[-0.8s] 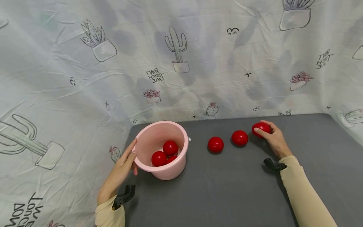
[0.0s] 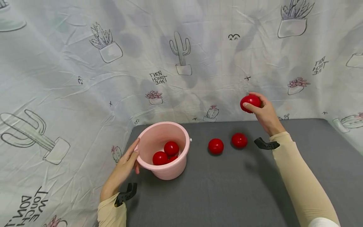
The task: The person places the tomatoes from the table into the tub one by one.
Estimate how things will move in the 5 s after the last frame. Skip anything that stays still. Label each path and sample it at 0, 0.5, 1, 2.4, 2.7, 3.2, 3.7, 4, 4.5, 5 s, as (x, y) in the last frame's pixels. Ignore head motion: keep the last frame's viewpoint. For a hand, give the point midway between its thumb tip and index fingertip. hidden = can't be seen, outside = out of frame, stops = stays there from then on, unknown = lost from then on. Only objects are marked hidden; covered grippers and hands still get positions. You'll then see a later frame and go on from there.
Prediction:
red tomato: (250, 103) (235, 91) (206, 89) (155, 125) (153, 132) (156, 142) (160, 147) (157, 150) stops
right hand: (247, 98) (229, 85) (199, 84) (144, 126) (144, 135) (147, 147) (147, 148) (144, 145) (144, 127) (211, 95)

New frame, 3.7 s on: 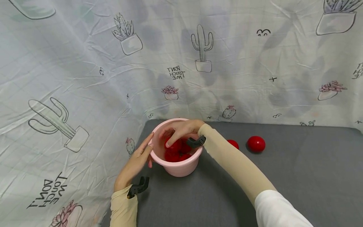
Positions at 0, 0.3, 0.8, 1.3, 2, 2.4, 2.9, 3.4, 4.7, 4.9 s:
right hand: (161, 144) (159, 141) (160, 123) (232, 95) (267, 124) (260, 132) (255, 136) (255, 138) (254, 141) (257, 139)

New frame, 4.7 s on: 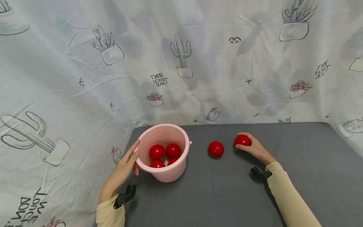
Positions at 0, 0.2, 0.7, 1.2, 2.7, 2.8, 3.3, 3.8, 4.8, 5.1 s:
red tomato: (243, 143) (245, 141) (245, 140) (247, 139) (206, 105) (201, 105) (179, 107) (155, 125) (155, 143) (156, 142)
right hand: (236, 141) (239, 139) (240, 136) (241, 136) (198, 103) (193, 103) (169, 109) (145, 127) (146, 149) (146, 148)

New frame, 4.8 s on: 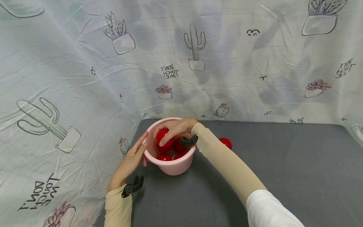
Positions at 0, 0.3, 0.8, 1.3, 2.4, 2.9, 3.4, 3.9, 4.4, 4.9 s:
red tomato: (164, 137) (164, 136) (176, 146) stops
right hand: (155, 143) (155, 142) (152, 140) (151, 135) (223, 122) (221, 136) (217, 141) stops

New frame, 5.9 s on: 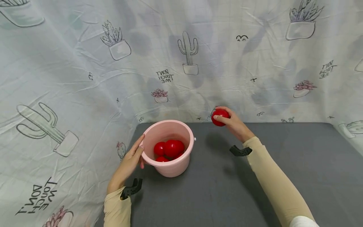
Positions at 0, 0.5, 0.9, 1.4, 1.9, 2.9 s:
red tomato: (220, 117) (208, 97) (186, 102) (163, 113) (161, 125) (162, 153)
right hand: (214, 112) (201, 91) (177, 97) (155, 108) (151, 125) (152, 141)

